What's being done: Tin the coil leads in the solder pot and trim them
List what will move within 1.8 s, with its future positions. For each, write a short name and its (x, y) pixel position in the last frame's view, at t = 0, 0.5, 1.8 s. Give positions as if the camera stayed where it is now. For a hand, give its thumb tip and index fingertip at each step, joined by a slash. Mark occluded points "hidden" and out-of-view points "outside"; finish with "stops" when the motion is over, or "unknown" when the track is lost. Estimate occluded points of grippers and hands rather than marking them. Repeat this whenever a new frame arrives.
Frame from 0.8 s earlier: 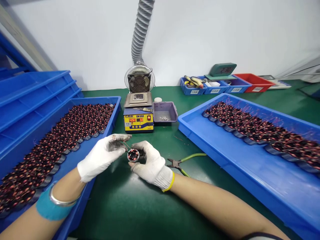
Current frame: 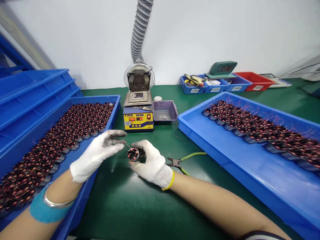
copper-wound stator coil: (133, 154) (130, 160) (142, 103)
left hand: (124, 145)/(125, 134) (124, 139)/(123, 140) (122, 132)/(124, 131)
right hand: (132, 160)/(131, 146) (129, 168)/(127, 153) (139, 108)/(141, 100)

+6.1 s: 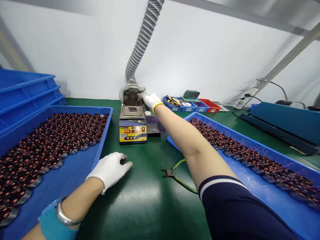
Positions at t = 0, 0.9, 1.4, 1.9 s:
copper-wound stator coil: (142, 97) (175, 110) (159, 107) (147, 104)
right hand: (140, 92)/(142, 99) (174, 104)/(172, 110) unknown

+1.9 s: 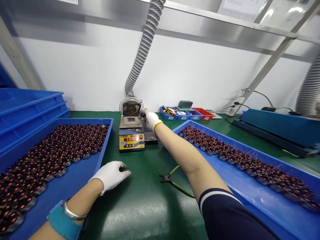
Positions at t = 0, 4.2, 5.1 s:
copper-wound stator coil: hidden (18, 228) (143, 161)
left hand: (129, 171)/(125, 167) (28, 220)/(17, 224) (152, 162)/(143, 159)
right hand: (143, 107)/(142, 112) (146, 205)/(136, 197) (142, 165)/(141, 154)

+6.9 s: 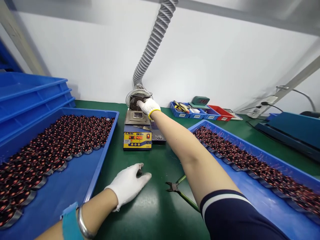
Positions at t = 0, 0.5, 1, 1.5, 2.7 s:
copper-wound stator coil: (139, 103) (137, 104) (148, 112) (158, 135) (154, 109)
right hand: (137, 99)/(141, 102) (134, 103)/(140, 103) (146, 110)/(144, 107) (157, 140)/(153, 127) (152, 102)/(151, 111)

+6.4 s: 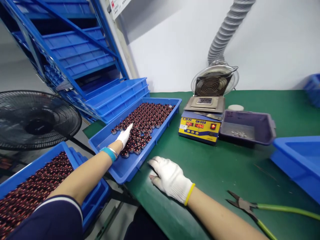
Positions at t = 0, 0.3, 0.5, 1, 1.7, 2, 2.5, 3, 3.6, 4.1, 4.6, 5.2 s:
copper-wound stator coil: hidden (114, 156) (116, 154) (121, 149) (126, 143) (126, 140) (134, 145) (193, 136) (182, 143) (214, 105) (207, 85) (204, 84)
right hand: (152, 175)/(150, 164) (156, 177)/(154, 164) (155, 176)/(153, 165) (156, 175)/(154, 163) (156, 176)/(154, 162) (156, 176)/(154, 162) (152, 168)/(155, 147) (184, 139)/(189, 126) (176, 150)/(184, 139) (207, 109)/(212, 102) (201, 84)/(215, 78) (201, 86)/(212, 82)

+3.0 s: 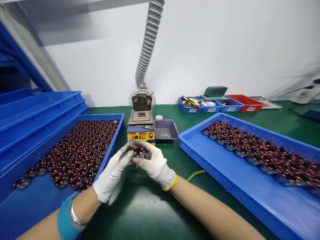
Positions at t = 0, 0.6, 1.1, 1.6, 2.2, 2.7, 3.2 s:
copper-wound stator coil: (138, 153) (132, 162) (147, 121) (140, 103) (138, 102) (138, 106) (137, 107)
left hand: (134, 151)/(134, 141) (91, 129)/(107, 127) (117, 140)/(130, 143) (146, 171)/(145, 168) stops
right hand: (132, 158)/(134, 142) (128, 172)/(132, 156) (143, 125)/(146, 118) (136, 103)/(143, 98) (136, 104)/(143, 101) (137, 106)/(143, 103) (136, 107)/(141, 104)

